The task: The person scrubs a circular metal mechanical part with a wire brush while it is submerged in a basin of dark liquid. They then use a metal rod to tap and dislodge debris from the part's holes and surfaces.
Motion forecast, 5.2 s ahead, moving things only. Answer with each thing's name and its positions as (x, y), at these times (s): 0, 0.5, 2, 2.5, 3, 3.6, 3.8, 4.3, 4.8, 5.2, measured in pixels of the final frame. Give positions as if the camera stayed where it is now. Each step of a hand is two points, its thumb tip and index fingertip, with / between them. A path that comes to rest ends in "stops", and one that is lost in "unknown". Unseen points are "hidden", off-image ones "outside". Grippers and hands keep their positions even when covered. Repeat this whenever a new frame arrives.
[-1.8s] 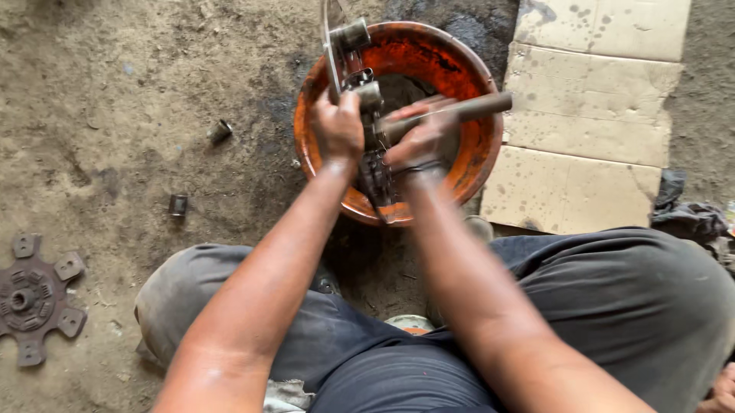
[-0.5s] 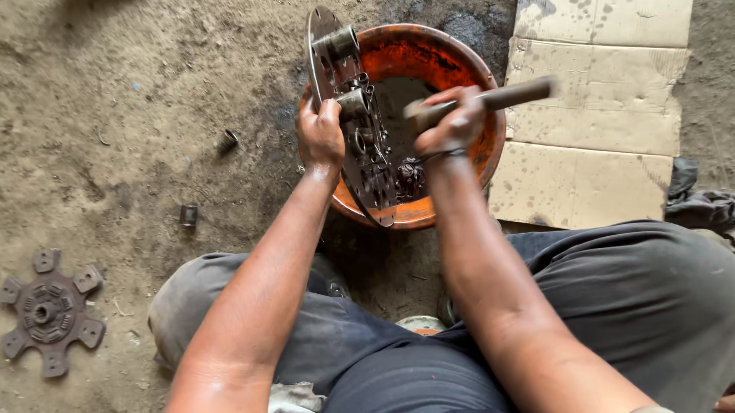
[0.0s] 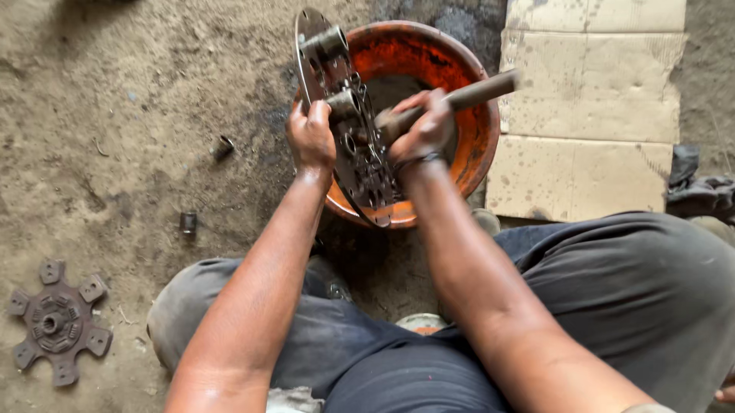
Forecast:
round perforated metal plate: (346, 119) (345, 116) (351, 123) (345, 123) (354, 135) (351, 126) (357, 122) (365, 121) (356, 123) (356, 117)
large hex-head bolt: (448, 103) (423, 116) (546, 61) (516, 69) (478, 83) (461, 89) (422, 93) (461, 79) (482, 83) (489, 80)
small metal spring cup: (326, 45) (330, 41) (333, 48) (330, 45) (334, 61) (333, 51) (347, 44) (351, 39) (341, 46) (342, 41)
small metal spring cup: (342, 106) (347, 102) (344, 113) (338, 114) (344, 124) (332, 121) hidden hidden hidden hidden
left hand: (320, 102)/(327, 107) (325, 97)/(335, 101) (317, 84)/(329, 102) (312, 81)/(322, 99) (319, 100)/(332, 103) (316, 85)/(324, 109) (333, 77)/(336, 97) (330, 54)/(336, 92) outside/(322, 9) outside/(342, 21)
right hand: (435, 91)/(430, 97) (401, 109)/(398, 114) (495, 49)/(489, 57) (464, 58)/(464, 67) (420, 73)/(423, 78) (425, 82)/(428, 84) (397, 91)/(405, 89) (428, 75)/(432, 78) (455, 76)/(457, 81) (463, 72)/(464, 77)

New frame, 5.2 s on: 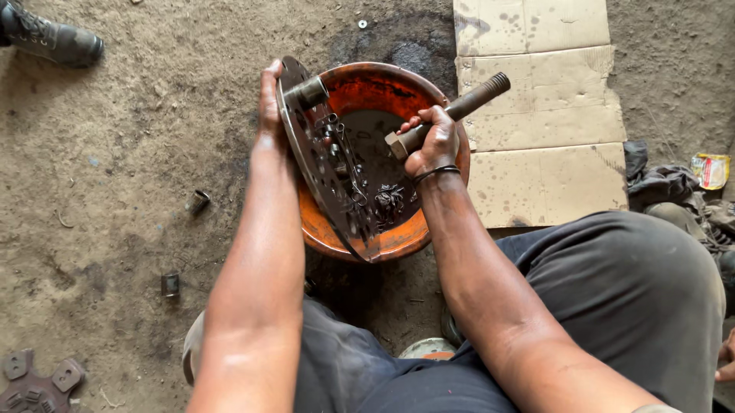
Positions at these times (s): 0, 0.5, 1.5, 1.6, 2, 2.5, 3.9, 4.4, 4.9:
large hex-head bolt: (448, 115) (454, 94) (412, 121) (455, 104) (411, 127) (414, 124) (391, 8) (264, 192) (244, 249)
small metal spring cup: (307, 94) (350, 153) (328, 171) (327, 170) (327, 173) (331, 177) hidden hidden hidden
left hand: (272, 62)/(304, 75) (291, 100)/(314, 105) (302, 141)/(308, 151) (302, 139)/(307, 151) (305, 132)/(317, 149) (317, 139)/(316, 147) (301, 147)/(300, 155) (325, 159)/(322, 153) (364, 164)/(361, 144)
right hand: (424, 110)/(425, 114) (434, 93)/(433, 100) (402, 118)/(399, 124) (437, 105)/(433, 112) (396, 123)/(394, 133) (394, 127)/(393, 133) (332, 99)/(336, 98) (236, 237)/(247, 223) (275, 120)/(273, 84)

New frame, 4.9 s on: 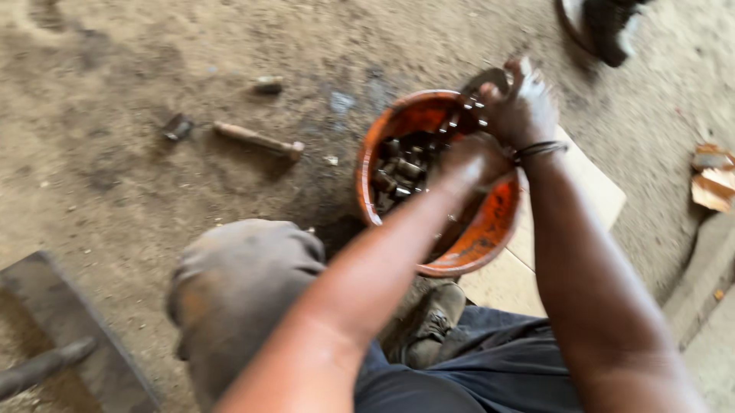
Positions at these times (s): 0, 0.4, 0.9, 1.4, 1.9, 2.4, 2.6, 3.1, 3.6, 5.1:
round perforated metal plate: (473, 143) (474, 173) (489, 170) (497, 170) (491, 167) (473, 150) (471, 140) (476, 156) (472, 161) (516, 162)
small metal spring cup: (177, 127) (177, 127) (177, 127) (177, 127) (177, 127) (177, 127) (177, 127) (177, 127) (197, 131) hidden
left hand: (520, 182)/(511, 165) (486, 182)/(485, 163) (396, 146)/(384, 139) (325, 222)/(317, 219) (384, 129)/(366, 136) (292, 79)/(271, 74) (272, 84)/(263, 78) (390, 97)/(383, 88) (214, 120)/(202, 131) (553, 140)/(534, 101)
right hand: (477, 89)/(503, 66) (503, 109)/(531, 81) (515, 103)/(525, 101) (520, 101)/(528, 103) (513, 109)/(525, 90) (498, 114)/(507, 97) (501, 108)/(508, 94) (500, 106)/(508, 92) (506, 121)/(513, 108) (454, 182)/(459, 183)

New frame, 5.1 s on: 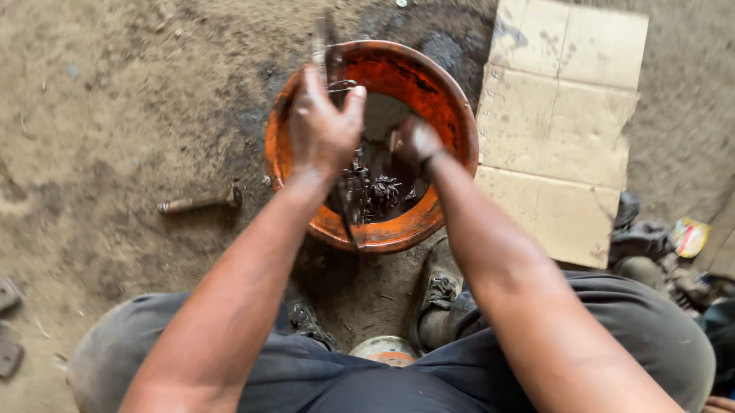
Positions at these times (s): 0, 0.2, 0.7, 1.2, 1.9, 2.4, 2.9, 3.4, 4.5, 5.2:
round perforated metal plate: (339, 132) (353, 120) (349, 122) (345, 128) (347, 125) (349, 139) (358, 130) (367, 141) (360, 122) (360, 122)
dark tangled scrubbing wad: (385, 193) (386, 189) (416, 123) (396, 193) (369, 115) (338, 63) (348, 95) (348, 59) (359, 158) (366, 102)
left hand: (358, 86)/(312, 58) (357, 83)/(333, 63) (346, 88)/(332, 69) (333, 90)/(324, 74) (307, 64)/(338, 68) (310, 75)/(348, 76) (319, 76)/(344, 68) (326, 76)/(347, 58) (316, 57)/(345, 59) (344, 72)/(355, 74)
right hand: (394, 136)/(403, 132) (386, 202)/(388, 188) (417, 128)/(421, 122) (399, 195)/(401, 190) (381, 134)/(363, 115) (331, 33)/(333, 34) (336, 94)/(336, 57) (335, 57)/(322, 21) (339, 141)/(345, 152) (357, 101)/(360, 111)

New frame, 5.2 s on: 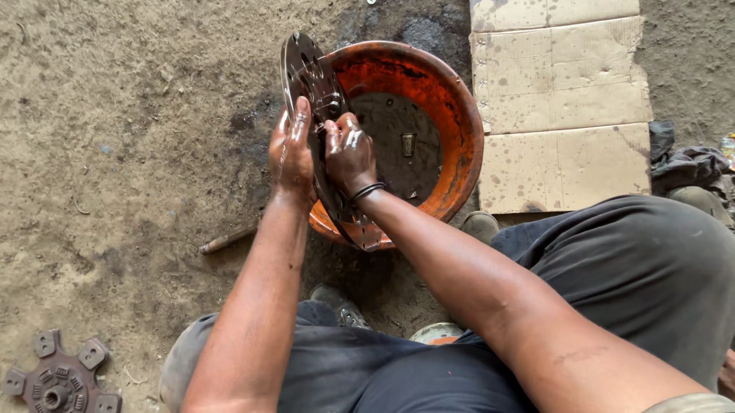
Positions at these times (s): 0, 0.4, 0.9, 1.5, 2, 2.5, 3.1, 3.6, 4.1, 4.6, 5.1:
round perforated metal plate: (327, 143) (324, 146) (329, 144) (330, 78) (411, 112) (393, 107) (372, 101) (348, 75) (316, 112) (327, 87) (332, 95)
dark tangled scrubbing wad: (333, 124) (318, 106) hidden hidden hidden hidden hidden hidden (323, 123) (334, 134) (319, 76)
left hand: (299, 105)/(313, 103) (291, 103)/(306, 97) (284, 100)/(298, 102) (301, 86)/(303, 87) (358, 65)/(348, 65) unknown
right hand: (328, 125)/(335, 133) (306, 112)/(312, 101) (335, 129)/(326, 121) (363, 107)/(357, 103) (400, 107)/(395, 105) unknown

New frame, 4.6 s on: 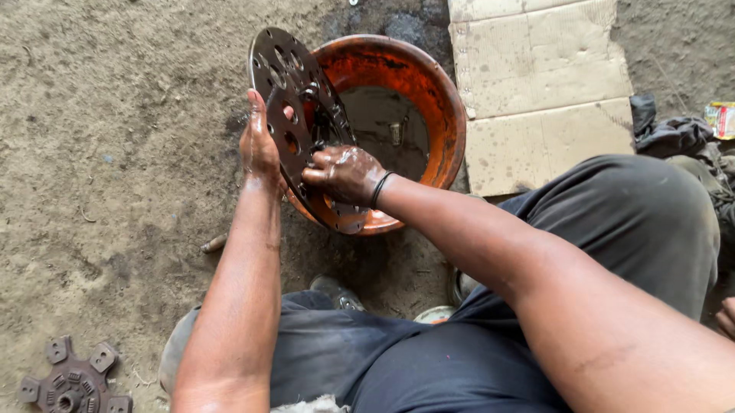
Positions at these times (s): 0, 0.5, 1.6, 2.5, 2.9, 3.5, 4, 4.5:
dark tangled scrubbing wad: (317, 170) (299, 119) (303, 115) (276, 113) (276, 100) (272, 93) (292, 145) (325, 170)
left hand: (246, 95)/(274, 97) (260, 104)/(285, 104) (251, 112)/(262, 111) (239, 116)/(273, 113) (238, 110)/(272, 102) (240, 109)/(271, 101) (240, 104)/(269, 105) (239, 102)/(252, 111)
right hand: (321, 188)/(312, 178) (300, 119)/(302, 110) (308, 116)/(305, 110) (275, 118)/(280, 107) (270, 107)/(274, 97) (265, 93)/(270, 91) (280, 146)/(282, 138) (314, 174)/(315, 169)

